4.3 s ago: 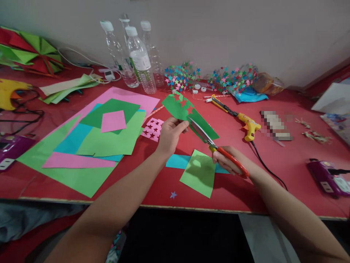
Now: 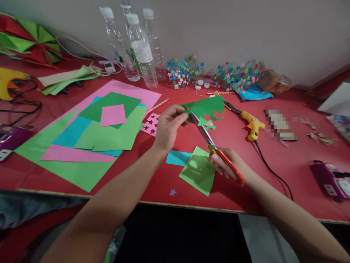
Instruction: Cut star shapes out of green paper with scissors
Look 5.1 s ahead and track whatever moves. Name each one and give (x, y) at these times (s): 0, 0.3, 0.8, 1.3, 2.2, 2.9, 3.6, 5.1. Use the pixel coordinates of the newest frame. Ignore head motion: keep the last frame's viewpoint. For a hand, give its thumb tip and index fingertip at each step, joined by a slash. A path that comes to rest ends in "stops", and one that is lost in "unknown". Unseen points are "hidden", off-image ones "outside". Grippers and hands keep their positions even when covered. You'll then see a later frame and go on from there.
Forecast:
red and yellow handled scissors: (214, 148) (214, 148) (214, 148) (215, 148) (215, 148) (212, 148) (212, 149) (226, 138)
green paper strip with star cutouts: (205, 111) (206, 113) (205, 114) (205, 115) (205, 114) (200, 107) (200, 110) (198, 126)
left hand: (187, 115)/(186, 117) (187, 116)/(187, 118) (187, 117)/(186, 118) (187, 117)/(186, 119) (186, 115)/(185, 117) (189, 116)/(188, 117) (192, 117)/(189, 120) (196, 121)/(192, 124)
right hand: (207, 156)/(214, 165) (208, 157)/(214, 165) (210, 156)/(214, 166) (209, 155)/(217, 165) (208, 154)/(217, 164) (209, 153)/(211, 166) (206, 154)/(209, 166) (214, 146)/(215, 154)

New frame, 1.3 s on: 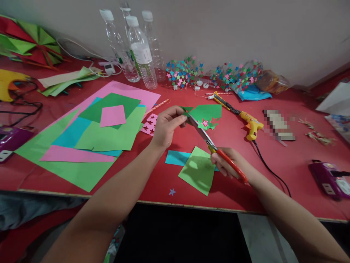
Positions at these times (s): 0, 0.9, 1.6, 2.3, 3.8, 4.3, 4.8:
red and yellow handled scissors: (214, 148) (214, 148) (211, 148) (210, 149) (224, 138) (241, 128) (254, 121)
green paper strip with star cutouts: (203, 115) (203, 114) (199, 107) (198, 110) (197, 126) (214, 134) (229, 122)
small green paper star: hidden hidden hidden hidden (194, 121) (202, 130) (199, 130)
left hand: (186, 117)/(185, 119) (185, 115)/(184, 117) (188, 116)/(187, 117) (190, 117)/(188, 120) (195, 121)/(191, 124) (201, 131)/(199, 133) (200, 130)/(199, 133)
right hand: (207, 155)/(216, 165) (207, 154)/(216, 164) (207, 152)/(210, 165) (204, 154)/(208, 166) (213, 146)/(214, 153) (222, 137)/(226, 148) (235, 129)/(238, 138)

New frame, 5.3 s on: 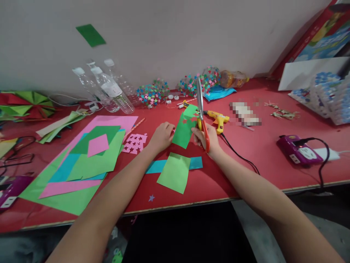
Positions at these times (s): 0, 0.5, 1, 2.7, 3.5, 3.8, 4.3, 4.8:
red and yellow handled scissors: (202, 118) (201, 118) (204, 118) (189, 127) (197, 145) (191, 148) (194, 156) (200, 156)
green paper strip with star cutouts: (185, 126) (183, 129) (151, 121) (162, 127) (166, 133) (163, 134) (154, 128) (159, 127)
right hand: (192, 128)/(197, 133) (190, 128)/(197, 134) (190, 126)/(197, 132) (181, 134)/(192, 137) (185, 159)/(195, 160) (180, 160)/(191, 161) (184, 169)/(195, 168) (191, 170)/(202, 170)

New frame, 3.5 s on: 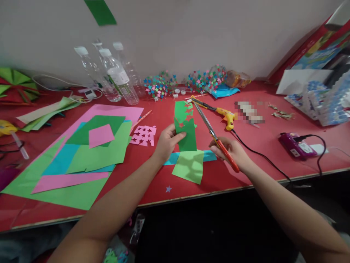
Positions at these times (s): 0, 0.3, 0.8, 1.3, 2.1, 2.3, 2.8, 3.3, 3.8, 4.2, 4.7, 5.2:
red and yellow handled scissors: (216, 138) (210, 141) (212, 148) (218, 149) (216, 154) stops
green paper strip with star cutouts: (185, 126) (183, 126) (177, 119) (181, 118) (189, 128) (189, 128) (189, 128) (189, 127) (189, 128) (189, 128) (189, 128) (189, 125)
left hand: (187, 134)/(187, 128) (187, 134)/(184, 128) (182, 125)/(177, 119) (190, 129)/(182, 123) (195, 135)/(192, 135) (195, 135)/(193, 136) (195, 136)/(193, 136) (195, 136)/(193, 134) (195, 136)/(193, 135) (195, 136)/(193, 135) (195, 136)/(193, 135) (194, 134)/(193, 136)
right hand: (206, 151)/(212, 152) (202, 152)/(209, 154) (205, 160)/(212, 161) (211, 161)/(219, 162) (215, 162)/(216, 171) (214, 161)/(217, 171) (214, 161)/(218, 170) (214, 161)/(219, 170) (213, 160)/(219, 170) (213, 160)/(219, 170) (212, 160)/(220, 170) (214, 160)/(217, 169)

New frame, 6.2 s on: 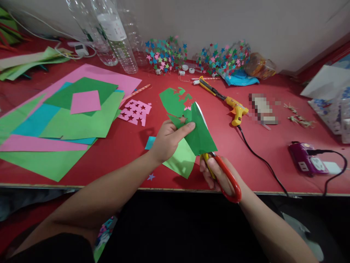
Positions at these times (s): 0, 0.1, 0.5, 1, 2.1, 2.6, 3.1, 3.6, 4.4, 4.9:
red and yellow handled scissors: (212, 153) (211, 153) (211, 153) (213, 148) (223, 144) (223, 156) hidden hidden hidden hidden
green paper strip with star cutouts: (187, 119) (187, 119) (187, 119) (189, 117) (209, 92) (164, 51) hidden hidden hidden hidden
left hand: (196, 122)/(194, 133) (196, 122)/(193, 133) (195, 122)/(192, 131) (190, 117)/(190, 120) (193, 119)/(191, 118) (140, 129)/(117, 110) unknown
right hand: (205, 158)/(201, 171) (203, 157)/(202, 171) (201, 157)/(204, 171) (205, 155)/(208, 167) (212, 147)/(217, 158) (211, 170)/(209, 177) unknown

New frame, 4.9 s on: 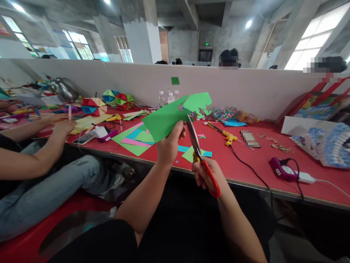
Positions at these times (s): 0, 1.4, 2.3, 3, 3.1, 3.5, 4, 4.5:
red and yellow handled scissors: (200, 156) (216, 162) stops
green paper strip with star cutouts: (176, 115) (196, 114) (197, 114) (196, 116) (197, 116) (195, 118) (198, 117) (199, 114)
left hand: (181, 121)/(183, 130) (196, 125)/(193, 137) (198, 124)/(192, 139) (195, 124)/(193, 137) (197, 125)/(193, 138) (195, 127)/(188, 141) (198, 127)/(192, 140) (202, 124)/(199, 136)
right hand: (191, 163)/(195, 171) (212, 170)/(210, 178) (211, 169)/(211, 178) (213, 169)/(215, 180) (215, 169)/(214, 179) (216, 171)/(216, 180) (215, 171)/(219, 181) (217, 169)/(211, 178)

